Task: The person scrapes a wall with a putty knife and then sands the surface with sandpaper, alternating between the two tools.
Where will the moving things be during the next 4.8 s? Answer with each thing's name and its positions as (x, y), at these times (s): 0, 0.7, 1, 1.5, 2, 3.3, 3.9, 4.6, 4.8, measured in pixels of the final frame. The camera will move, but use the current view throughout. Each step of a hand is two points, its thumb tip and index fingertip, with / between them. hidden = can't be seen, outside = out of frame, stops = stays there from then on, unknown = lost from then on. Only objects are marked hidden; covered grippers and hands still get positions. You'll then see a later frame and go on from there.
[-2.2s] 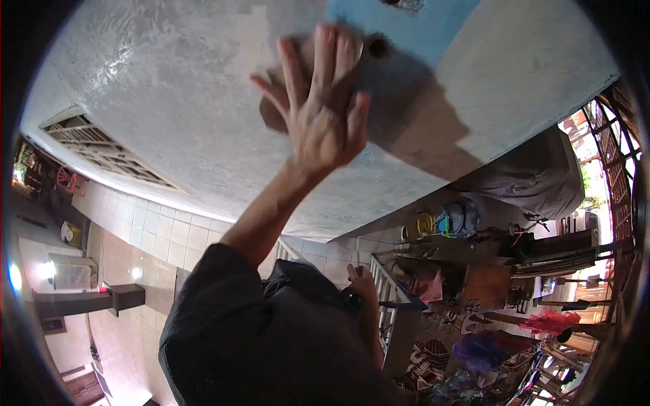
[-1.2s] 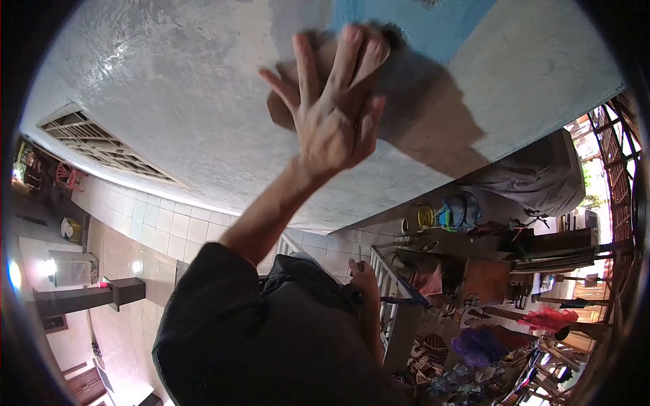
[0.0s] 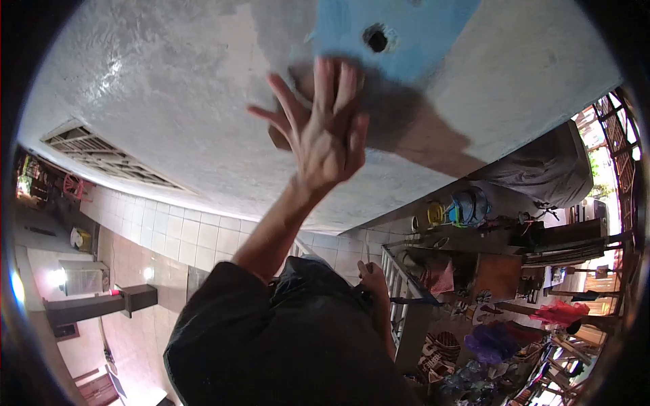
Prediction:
brown sandpaper sheet: (316, 104) (329, 101) (338, 99) (326, 122) (299, 68) (332, 184) (388, 239) (389, 258) (397, 253)
putty knife with dark handle: (368, 261) (370, 263) (370, 264) (369, 261) (369, 261) (367, 262) (376, 248) (392, 221) (402, 217)
left hand: (359, 114)/(349, 68) (365, 71)/(339, 11) (368, 80)/(343, 14) (370, 132)/(360, 86) (352, 83)/(342, 30) (365, 195)/(373, 164) (390, 223)/(392, 226) (397, 231)/(398, 232) (408, 236)/(408, 222)
right hand: (360, 262)/(362, 272) (362, 261)/(363, 272) (363, 262)/(364, 272) (360, 261)/(363, 273) (360, 262)/(362, 273) (360, 262)/(364, 272) (394, 247)/(400, 239) (401, 261)/(389, 247) (421, 262)/(416, 242)

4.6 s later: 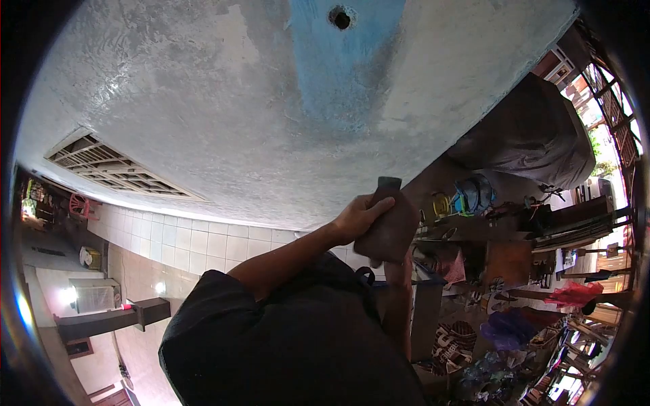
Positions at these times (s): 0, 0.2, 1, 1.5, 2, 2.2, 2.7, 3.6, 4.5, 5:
brown sandpaper sheet: (388, 229) (394, 222) (462, 132) (405, 46) (385, 83) (398, 47) (371, 87) (382, 80) (418, 48) (372, 87)
putty knife with dark handle: (387, 193) (394, 185) (196, 120) (214, 113) (216, 114) stops
left hand: (392, 200)/(394, 205) (401, 201)/(401, 191) (253, 101)/(202, 84) (244, 102)/(207, 96) (243, 103)/(205, 95) (243, 102)/(205, 95) (245, 102)/(204, 94) (259, 99)/(205, 95) stops
right hand: (401, 233)/(389, 223) (419, 229)/(413, 213) (417, 124)/(423, 90) (359, 60)/(375, 27) (354, 87)/(361, 58) (364, 57)/(377, 22) (353, 90)/(354, 64) (347, 91)/(348, 64) (372, 67)/(385, 43) (348, 98)/(353, 68)

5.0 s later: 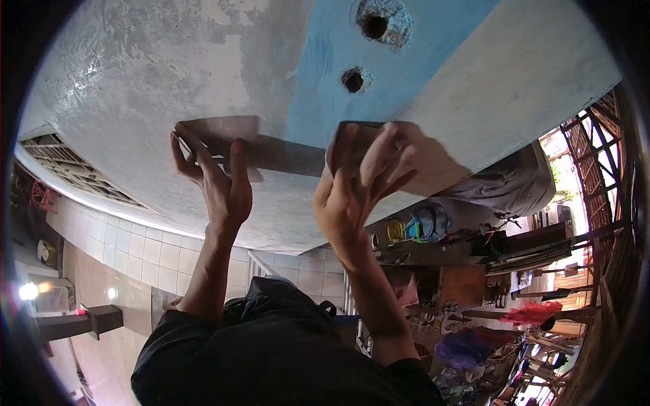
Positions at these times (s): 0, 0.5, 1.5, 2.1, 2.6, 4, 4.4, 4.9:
brown sandpaper sheet: (364, 152) (404, 123) (359, 143) (354, 110) (354, 136) (356, 126) (374, 139) (410, 123)
left hand: (239, 145)/(180, 128) (240, 146)/(183, 128) (242, 145)/(183, 128) (245, 146)/(185, 130) (244, 149)/(184, 130) (256, 155)/(192, 133) stops
right hand: (336, 160)/(347, 128) (372, 135)/(384, 96) (332, 152)/(331, 122) (336, 126)/(334, 91) (339, 144)/(331, 114) (335, 141)/(337, 108) (339, 147)/(346, 113) (349, 148)/(364, 111)

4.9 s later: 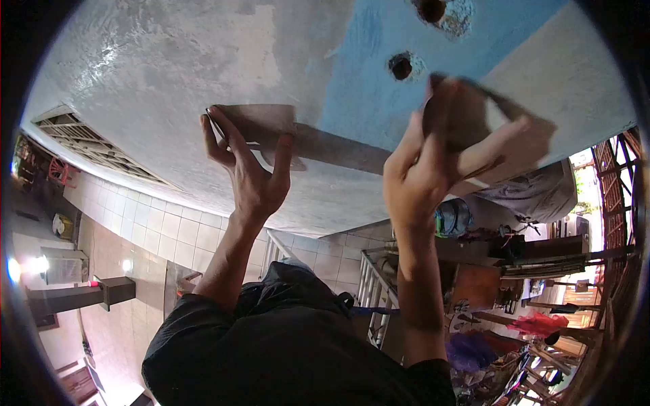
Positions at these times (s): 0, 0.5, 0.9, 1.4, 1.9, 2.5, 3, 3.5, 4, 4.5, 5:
brown sandpaper sheet: (455, 120) (397, 150) (370, 145) (337, 108) (342, 142) (351, 102) (341, 150) (328, 146) (342, 121) (364, 143) (356, 94)
putty knife with dark handle: (222, 136) (221, 134) (221, 140) (222, 148) (229, 148) (223, 148) (227, 155) (224, 158) (222, 157) (227, 152) (205, 142)
left hand: (289, 139)/(214, 112) (286, 140)/(215, 113) (281, 135)/(211, 111) (241, 143)/(206, 115) (239, 144)/(208, 114) (232, 140)/(208, 110) (223, 141)/(202, 112) (209, 149)/(200, 117) (210, 154)/(223, 133) (206, 139)/(227, 143) (227, 144)/(233, 131)
right hand: (388, 139)/(407, 100) (374, 146)/(374, 117) (342, 141)/(332, 117) (275, 129)/(285, 68) (293, 145)/(304, 101) (305, 106)/(314, 54) (302, 151)/(303, 120) (297, 150)/(284, 120) (299, 138)/(298, 90) (324, 152)/(314, 119) (317, 115)/(307, 66)

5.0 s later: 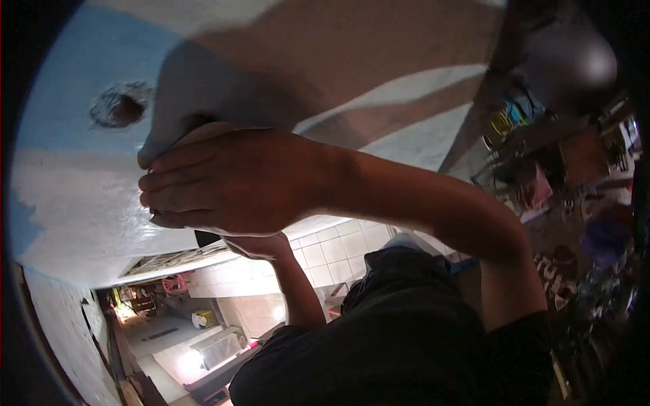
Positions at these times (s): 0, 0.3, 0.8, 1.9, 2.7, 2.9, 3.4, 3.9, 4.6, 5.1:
brown sandpaper sheet: (218, 162) (230, 161) (273, 161) (295, 177) (445, 233) (436, 227) (447, 216) (385, 199) (257, 176) (201, 183)
putty knife with dark handle: (214, 235) (217, 234) (235, 226) (236, 234) (418, 231) (419, 208) (439, 211) (446, 256) (442, 212) (453, 210)
left hand: (227, 227)/(230, 209) (227, 230)/(222, 210) (216, 233)/(240, 221) (212, 241)/(237, 231) (451, 226)/(445, 214) (443, 217)/(440, 200) (460, 234)/(462, 204) (370, 212)/(387, 177) (307, 152)/(255, 134) (253, 150)/(186, 148)
right hand: (200, 218)/(163, 208) (205, 222)/(171, 207) (242, 213)/(208, 200) (287, 201)/(252, 194) (474, 216)/(462, 200) (472, 225)/(476, 207) (426, 264)/(435, 230) (443, 271)/(457, 226) (448, 239)/(443, 223) (453, 231)/(452, 213)

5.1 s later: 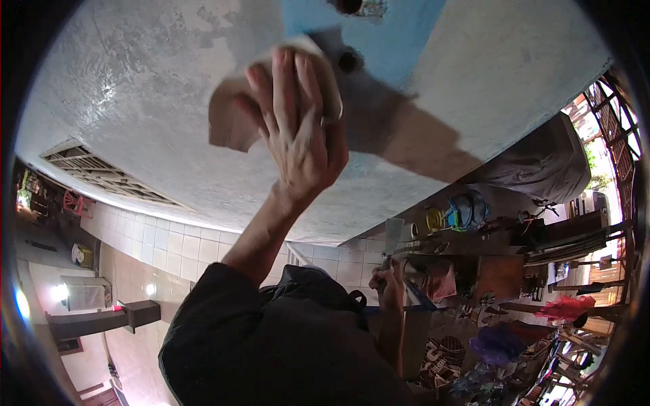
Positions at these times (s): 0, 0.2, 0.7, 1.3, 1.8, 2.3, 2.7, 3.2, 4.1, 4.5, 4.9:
brown sandpaper sheet: (274, 96) (285, 133) (286, 116) (290, 93) (305, 131) (287, 83) (283, 92) (266, 86) (249, 126) stops
putty knife with dark handle: (388, 257) (385, 261) (378, 268) (369, 270) (368, 269) (368, 271) (368, 271) (374, 267) (417, 134) (409, 140) (404, 142)
left hand: (331, 109)/(306, 63) (339, 134)/(316, 100) (346, 123)/(311, 74) (358, 108)/(318, 53) (359, 141)/(328, 100) (357, 98)/(318, 40) (358, 102)/(312, 48) (334, 94)/(295, 40) (310, 130)/(266, 89) (310, 130)/(268, 89) (304, 135)/(267, 90)
right hand: (382, 273)/(386, 259) (378, 274)/(383, 264) (373, 277)/(378, 271) (368, 278)/(371, 274) (367, 273)/(370, 274) (367, 281)/(371, 274) (366, 280)/(370, 276) (371, 272)/(372, 272) (411, 130)/(410, 124) (410, 129)/(401, 132) (406, 131)/(397, 119)

